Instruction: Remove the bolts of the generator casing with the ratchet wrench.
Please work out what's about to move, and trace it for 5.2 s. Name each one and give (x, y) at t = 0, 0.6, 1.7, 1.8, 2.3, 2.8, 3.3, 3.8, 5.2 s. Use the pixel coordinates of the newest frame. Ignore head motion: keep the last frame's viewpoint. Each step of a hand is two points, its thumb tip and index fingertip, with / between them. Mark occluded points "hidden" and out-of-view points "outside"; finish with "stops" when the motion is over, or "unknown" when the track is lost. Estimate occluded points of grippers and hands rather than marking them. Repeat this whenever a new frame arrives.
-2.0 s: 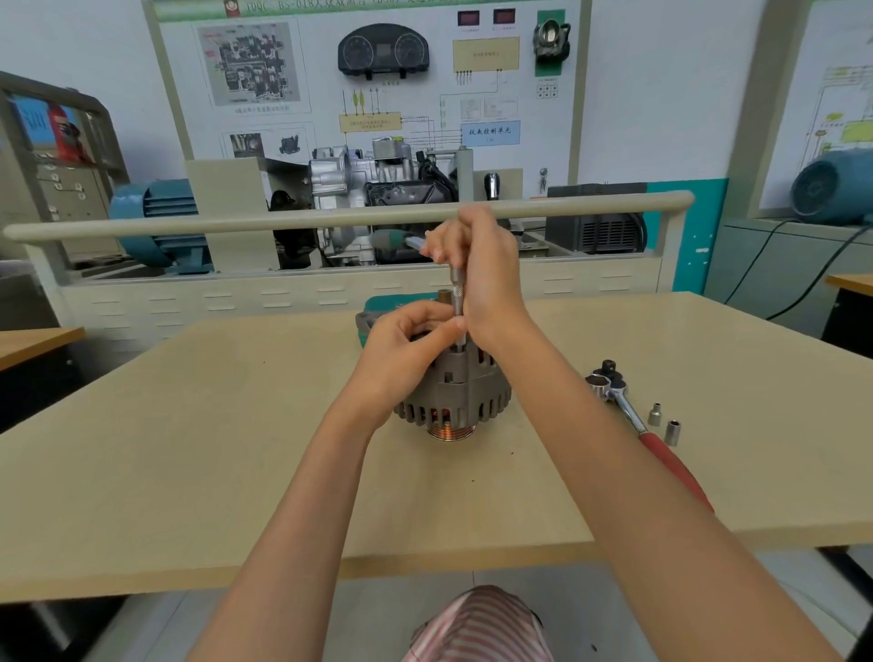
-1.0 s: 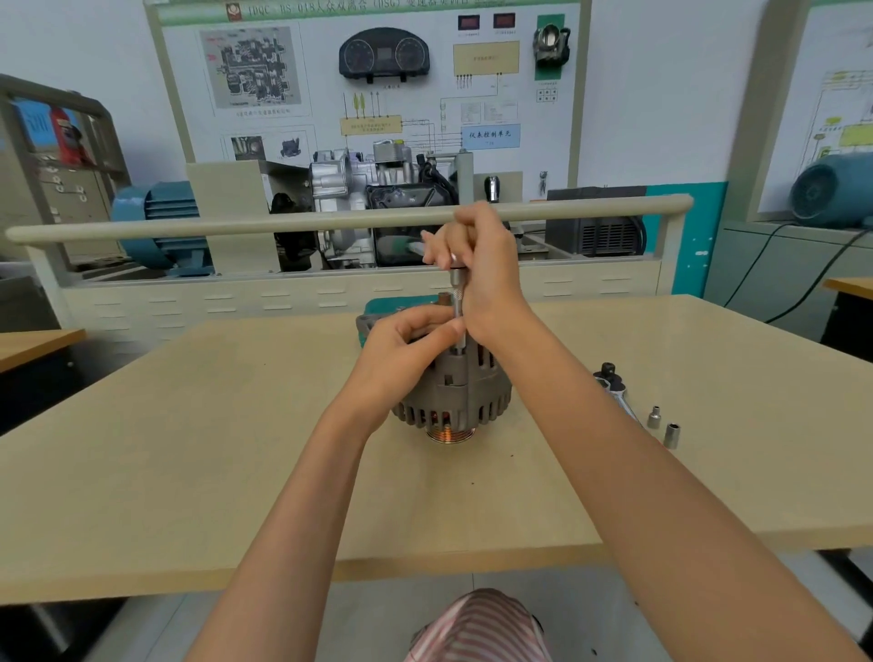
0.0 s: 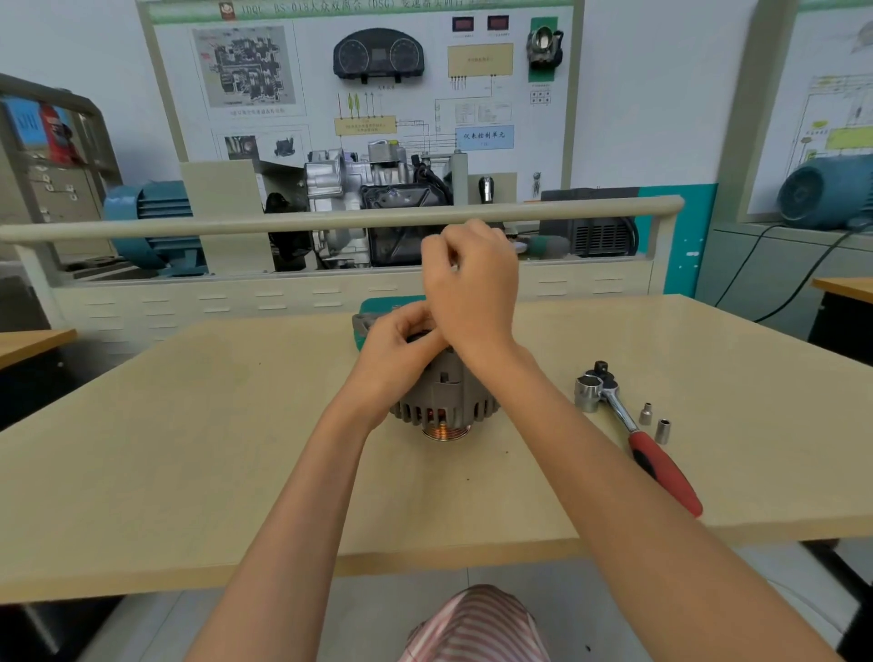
green-handled ratchet wrench with socket extension: (491, 250) (422, 253) (461, 256) (514, 250) (422, 255) (453, 256) (460, 255) (425, 255) (429, 257)
left hand: (456, 325)/(469, 320) (460, 319)/(465, 319) (447, 331)/(454, 329) (439, 335)/(448, 334) (458, 321)/(465, 317) (457, 322)/(468, 313) (446, 328)/(457, 325) (461, 320)/(468, 318) (462, 321)/(471, 315)
right hand: (432, 238)/(440, 278) (448, 213)/(468, 259) (428, 238)/(428, 276) (429, 251)/(431, 271) (458, 212)/(455, 256) (436, 222)/(437, 269) (436, 223)/(426, 270) (464, 203)/(470, 257) (449, 208)/(458, 258)

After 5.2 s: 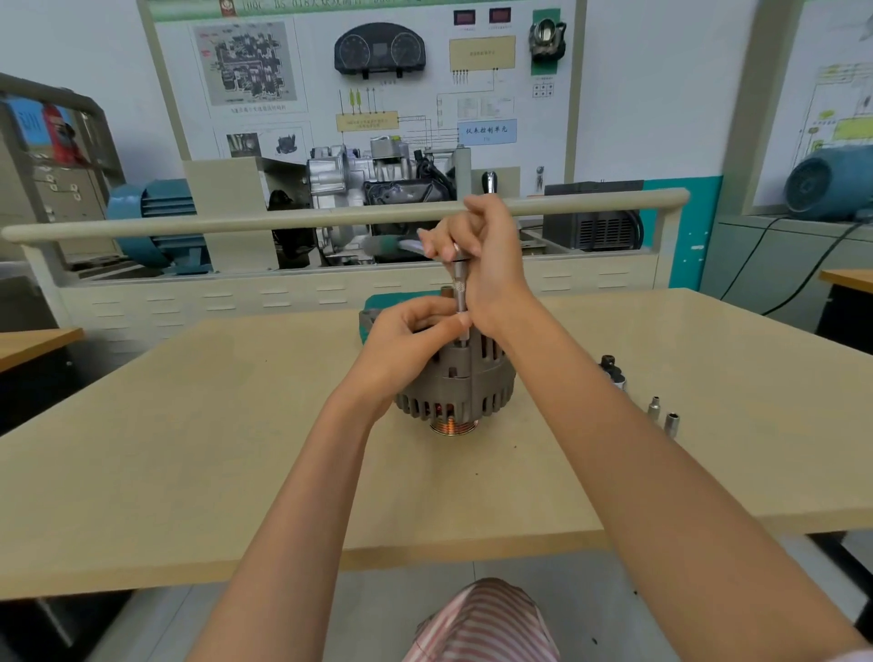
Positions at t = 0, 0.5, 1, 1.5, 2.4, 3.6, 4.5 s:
green-handled ratchet wrench with socket extension: (436, 251) (528, 249) (459, 259) (484, 243) (456, 250) stops
left hand: (471, 315)/(480, 309) (453, 326)/(464, 324) (472, 310)/(486, 307) (451, 325)/(461, 323) (474, 313)/(472, 312) (475, 320)/(478, 320) (476, 317)/(481, 315)
right hand: (456, 202)/(467, 252) (448, 245)/(447, 261) (448, 210)/(461, 255) (432, 241)/(429, 270) (440, 237)/(436, 243) (459, 243)/(446, 229) (458, 247)/(445, 225)

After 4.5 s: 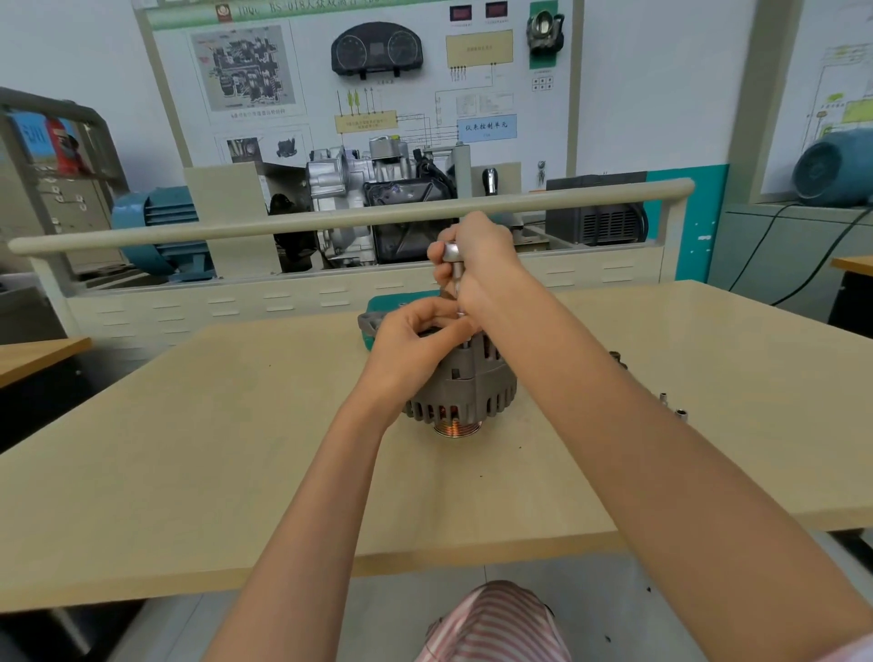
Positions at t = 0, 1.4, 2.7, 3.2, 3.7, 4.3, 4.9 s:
right hand: (456, 247)/(442, 226) (431, 243)/(414, 233) (431, 254)/(420, 234) (459, 249)/(439, 230) (464, 248)/(452, 229) (437, 252)/(422, 231) (432, 251)/(414, 233)

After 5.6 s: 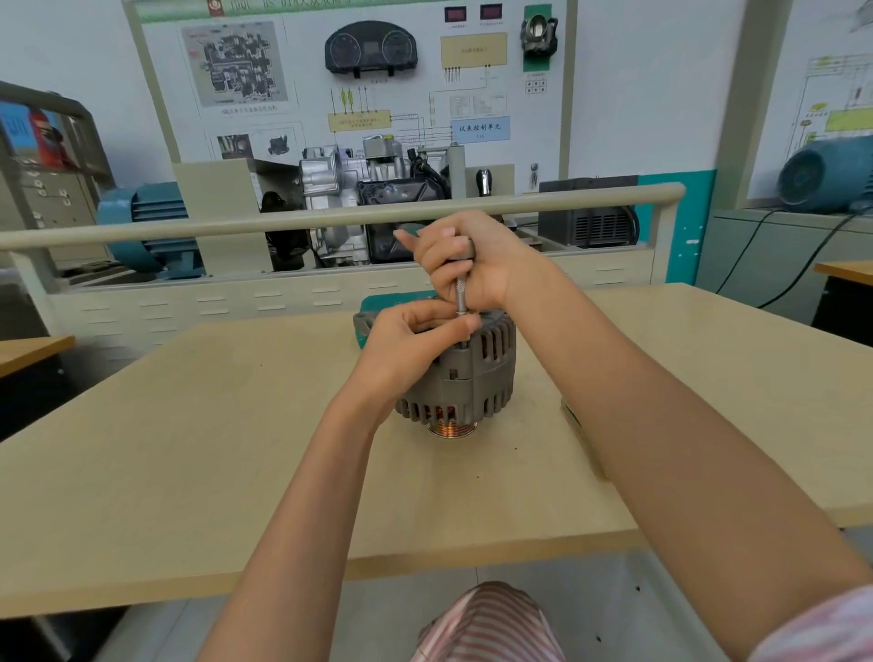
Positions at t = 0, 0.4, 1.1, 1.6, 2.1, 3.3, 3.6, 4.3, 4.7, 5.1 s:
green-handled ratchet wrench with socket extension: (453, 248) (456, 248) (454, 251) (458, 249) (461, 250) (454, 249) (481, 243) (485, 244) (457, 248) (456, 252)
right hand: (417, 245)/(398, 239) (424, 236)/(412, 226) (442, 248)/(426, 231) (423, 242)/(411, 236) (463, 241)/(458, 230) (429, 247)/(413, 238) (473, 246)/(461, 228) (477, 248)/(466, 231) (425, 246)/(404, 237) (450, 246)/(439, 234)

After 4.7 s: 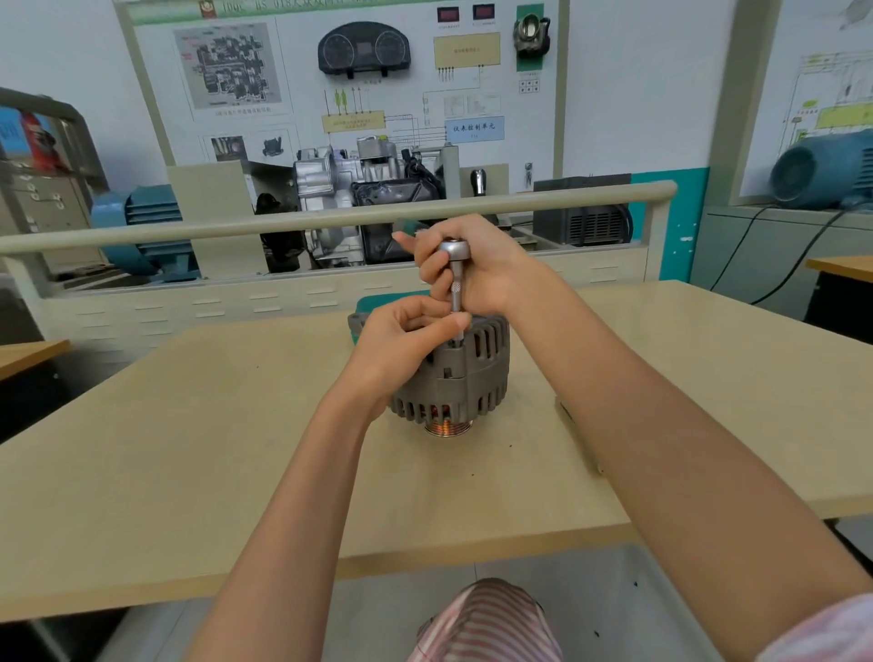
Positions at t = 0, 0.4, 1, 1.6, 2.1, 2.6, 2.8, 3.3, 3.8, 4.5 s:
green-handled ratchet wrench with socket extension: (449, 248) (448, 252) (447, 251) (442, 252) (466, 244) (455, 250) (457, 247) (477, 244) stops
right hand: (417, 246)/(397, 238) (442, 247)/(430, 235) (442, 247)/(427, 237) (438, 244)/(422, 236) (471, 242)/(455, 230) (444, 248)/(432, 234) (457, 246)/(437, 235) (473, 244)/(466, 227) (472, 243)/(456, 228) (470, 248)/(461, 233)

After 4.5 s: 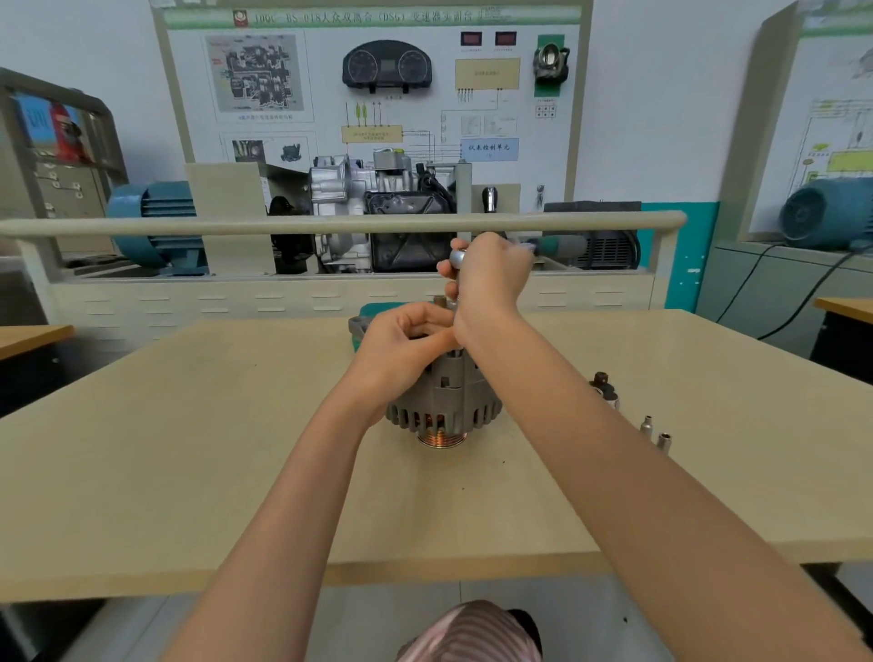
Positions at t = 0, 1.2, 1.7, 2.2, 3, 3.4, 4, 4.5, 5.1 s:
green-handled ratchet wrench with socket extension: (483, 255) (475, 256) (464, 266) (486, 259) (456, 263) (519, 255) (444, 259) (503, 250) (485, 251)
left hand: (465, 331)/(467, 329) (471, 325)/(473, 318) (471, 324)/(471, 318) (465, 331)/(474, 323) (466, 321)/(473, 318) (440, 339)/(449, 340) (463, 323)/(467, 316) (448, 335)/(456, 339) (443, 339)/(453, 343)
right hand: (476, 259)/(467, 244) (470, 245)/(463, 264) (445, 222)/(443, 275) (452, 241)/(449, 267) (452, 207)/(449, 262) (429, 251)/(443, 260) (455, 212)/(446, 262) (422, 227)/(425, 276) (427, 245)/(432, 269)

